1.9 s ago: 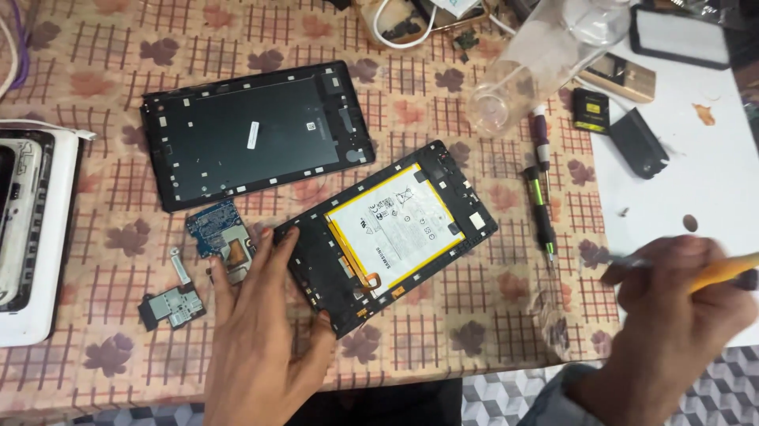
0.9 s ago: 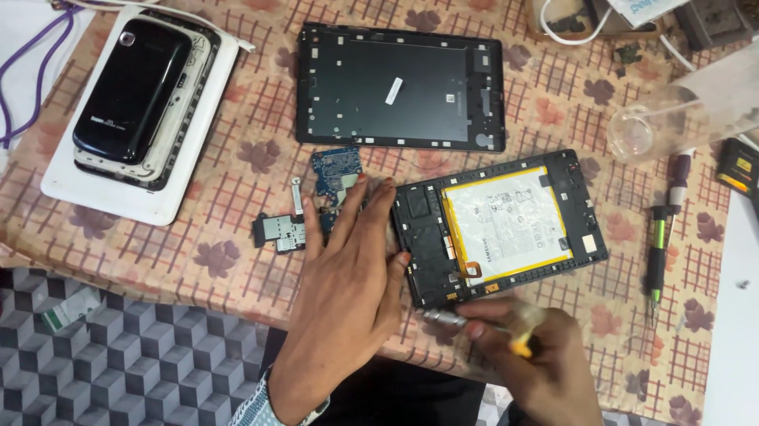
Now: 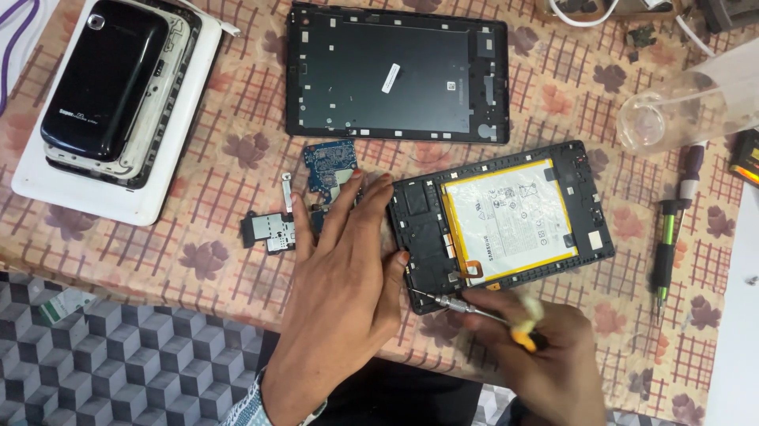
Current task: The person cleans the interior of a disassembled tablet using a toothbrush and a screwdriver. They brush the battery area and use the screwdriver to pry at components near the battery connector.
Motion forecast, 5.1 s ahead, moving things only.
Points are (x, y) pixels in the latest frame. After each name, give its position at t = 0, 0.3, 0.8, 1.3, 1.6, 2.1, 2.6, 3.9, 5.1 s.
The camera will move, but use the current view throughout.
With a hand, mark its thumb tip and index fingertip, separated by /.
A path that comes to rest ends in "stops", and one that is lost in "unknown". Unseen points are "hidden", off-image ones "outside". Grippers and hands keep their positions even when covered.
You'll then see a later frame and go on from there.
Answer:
yellow and orange toothbrush: (525, 331) (447, 381) (441, 395) (454, 373) (428, 380) (446, 376) outside (607, 378) (467, 308)
silver precision screwdriver: (472, 310) (450, 320) (444, 324) (450, 317) (440, 317) (442, 314) (746, 227) (696, 239) (696, 239)
opened tablet body with white battery: (500, 225) (499, 225) (504, 225) (495, 226) (492, 227) (503, 239) (513, 237) (482, 228) (490, 227)
left hand: (394, 258)/(380, 192) (398, 257)/(385, 212) (406, 254)/(391, 213) (403, 255)/(387, 217) (405, 255)/(388, 224) (408, 254)/(388, 198) (436, 294)/(413, 204) (368, 273)/(347, 217) (420, 322)/(405, 204)
right hand: (482, 326)/(475, 300) (462, 336)/(468, 306) (452, 336)/(459, 311) (467, 342)/(461, 301) (466, 362)/(457, 309) (468, 352)/(456, 308) outside/(749, 239) (697, 362)/(666, 323) (475, 353)/(480, 322)

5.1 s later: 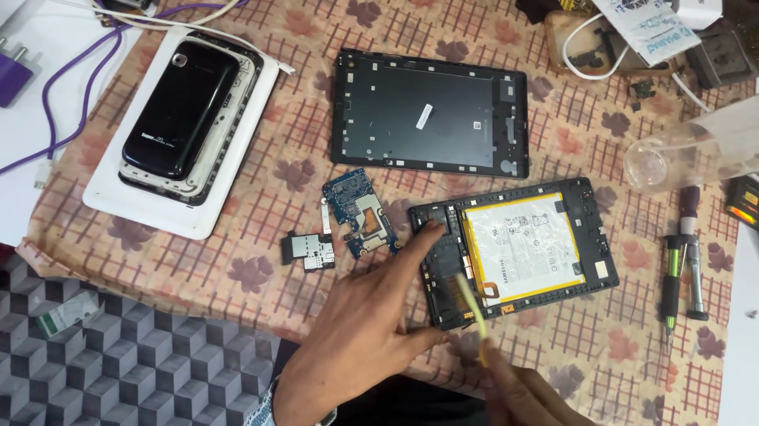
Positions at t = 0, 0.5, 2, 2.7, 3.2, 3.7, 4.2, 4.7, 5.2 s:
yellow and orange toothbrush: (482, 331) (459, 347) (571, 369) (585, 355) (474, 337) (460, 309) (450, 250) (470, 250) (471, 253)
opened tablet body with white battery: (512, 251) (510, 249) (529, 245) (531, 248) (526, 245) (519, 241) (530, 241) stops
left hand: (443, 341)/(431, 227) (438, 340)/(417, 214) (457, 392)/(438, 259) (456, 325)/(426, 204) (461, 336)/(414, 209) (457, 337)/(409, 205) (442, 330)/(406, 203) (449, 331)/(405, 201) (452, 337)/(406, 201)
right hand: (490, 377)/(495, 345) (484, 392)/(475, 356) (582, 420)/(590, 384) (592, 406)/(594, 371) (491, 380)/(476, 341) (488, 366)/(475, 336) (472, 318)/(462, 284) (483, 302)/(467, 270) (484, 310)/(470, 277)

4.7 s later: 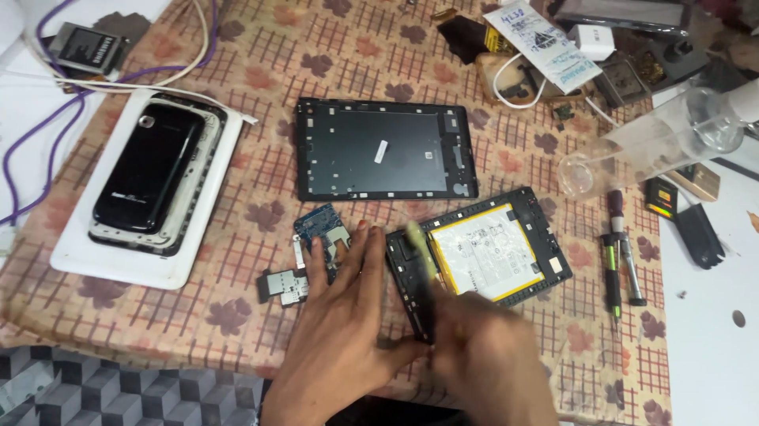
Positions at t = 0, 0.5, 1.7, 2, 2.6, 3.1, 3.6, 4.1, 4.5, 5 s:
yellow and orange toothbrush: (429, 272) (431, 276) (423, 279) (439, 288) (449, 285) (444, 274) (440, 264) (441, 277) (451, 295) (447, 297)
right hand: (446, 319)/(429, 291) (448, 327)/(432, 297) (449, 330)/(434, 297) (448, 341)/(435, 300) (461, 336)/(444, 296) (476, 330)/(471, 333) (457, 319)/(443, 286) (456, 335)/(449, 299) (466, 361)/(453, 319) (466, 359)/(457, 318)

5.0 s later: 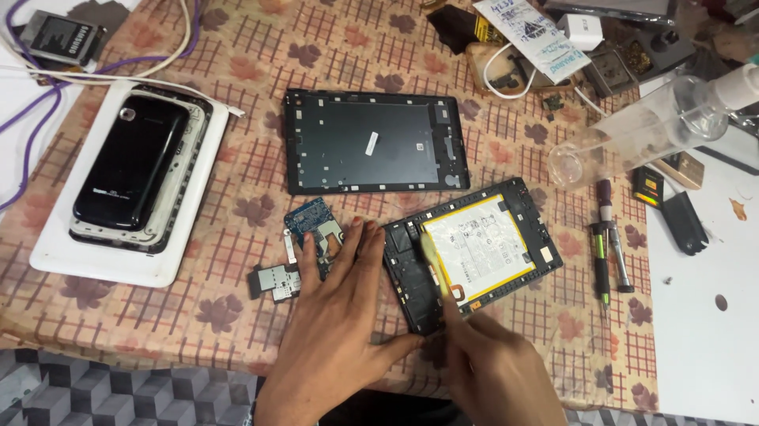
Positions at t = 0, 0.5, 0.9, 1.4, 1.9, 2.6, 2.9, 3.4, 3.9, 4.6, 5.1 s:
yellow and orange toothbrush: (444, 288) (448, 313) (447, 308) (431, 302) (441, 330) (438, 345) (423, 315) (424, 327) (451, 363) (454, 352) (440, 358)
left hand: (422, 343)/(367, 233) (424, 339)/(365, 232) (424, 339)/(368, 232) (421, 344)/(366, 235) (427, 345)/(368, 234) (425, 345)/(367, 232) (423, 344)/(365, 230) (425, 344)/(365, 232) (424, 345)/(365, 236) (397, 300)/(375, 229) (407, 312)/(374, 234)
right hand: (463, 348)/(454, 308) (472, 371)/(453, 327) (471, 364)/(450, 322) (462, 360)/(440, 317) (472, 379)/(450, 346) (469, 395)/(437, 353) (453, 371)/(430, 329) (449, 376)/(431, 352) (496, 413)/(461, 374) (478, 401)/(448, 361) (473, 400)/(451, 373)

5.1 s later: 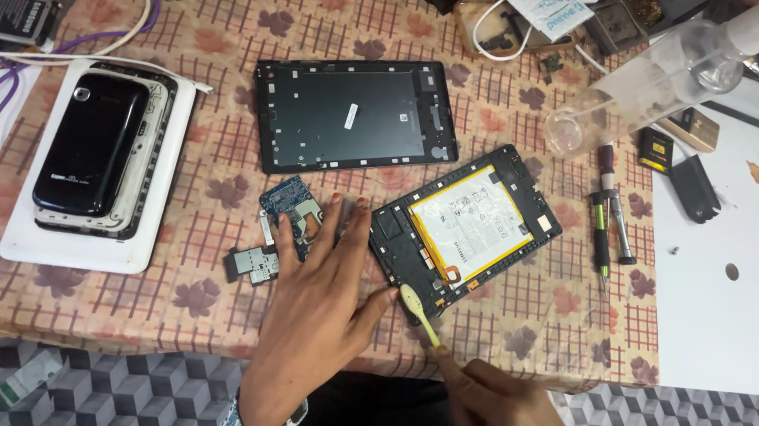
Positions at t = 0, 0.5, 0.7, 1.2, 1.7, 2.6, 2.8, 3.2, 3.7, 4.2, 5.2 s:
yellow and orange toothbrush: (432, 337) (440, 342) (441, 348) (461, 315) (468, 319) (485, 300) (461, 341) (452, 308) (455, 291) (500, 307) (450, 340)
left hand: (393, 292)/(356, 211) (393, 290)/(357, 213) (392, 289)/(354, 210) (407, 315)/(353, 209) (409, 312)/(367, 218) (409, 314)/(403, 266) (406, 314)/(415, 265) (406, 310)/(415, 252) (405, 310)/(395, 248) (409, 313)/(420, 269) (425, 265)/(423, 256)
right hand: (466, 380)/(442, 353) (474, 382)/(456, 360) (476, 385)/(461, 361) (482, 353)/(469, 329) (500, 370)/(479, 334) (499, 348)/(499, 318) (491, 369)/(485, 345) (474, 349)/(468, 318) (479, 331)/(475, 302) (508, 347)/(514, 322) (476, 373)/(474, 355)

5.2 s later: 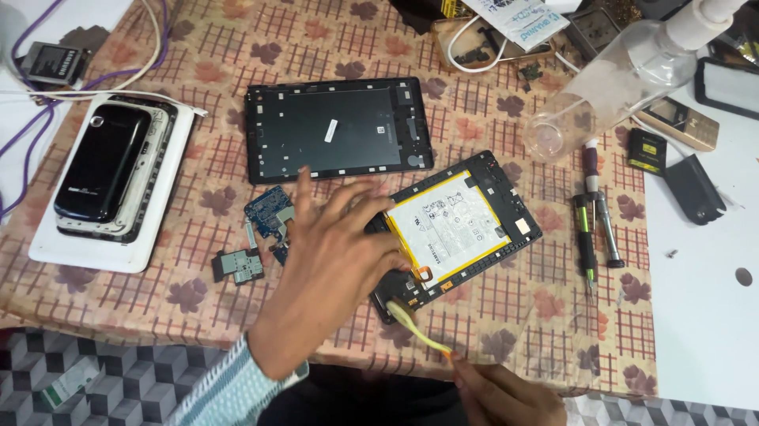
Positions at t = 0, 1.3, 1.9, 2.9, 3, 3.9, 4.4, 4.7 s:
yellow and orange toothbrush: (434, 344) (439, 315) (440, 315) (406, 284) (406, 307) (496, 280) (516, 282) (512, 284)
opened tablet body with white battery: (445, 234) (437, 238) (433, 240) (435, 238) (428, 241) (420, 233) (437, 224) (434, 224)
left hand: (398, 268)/(397, 259) (416, 266)/(411, 218) (413, 267)/(408, 222) (424, 227)/(418, 201) (405, 198)/(406, 178) (382, 294)/(320, 226) (407, 289)/(361, 236) (401, 289)/(361, 236)
right hand: (461, 378)/(456, 358) (454, 361)/(435, 317) (466, 370)/(453, 332) (427, 331)/(410, 313) (425, 353)/(416, 342) (514, 328)/(516, 298) (517, 312)/(521, 291) (513, 315)/(518, 293)

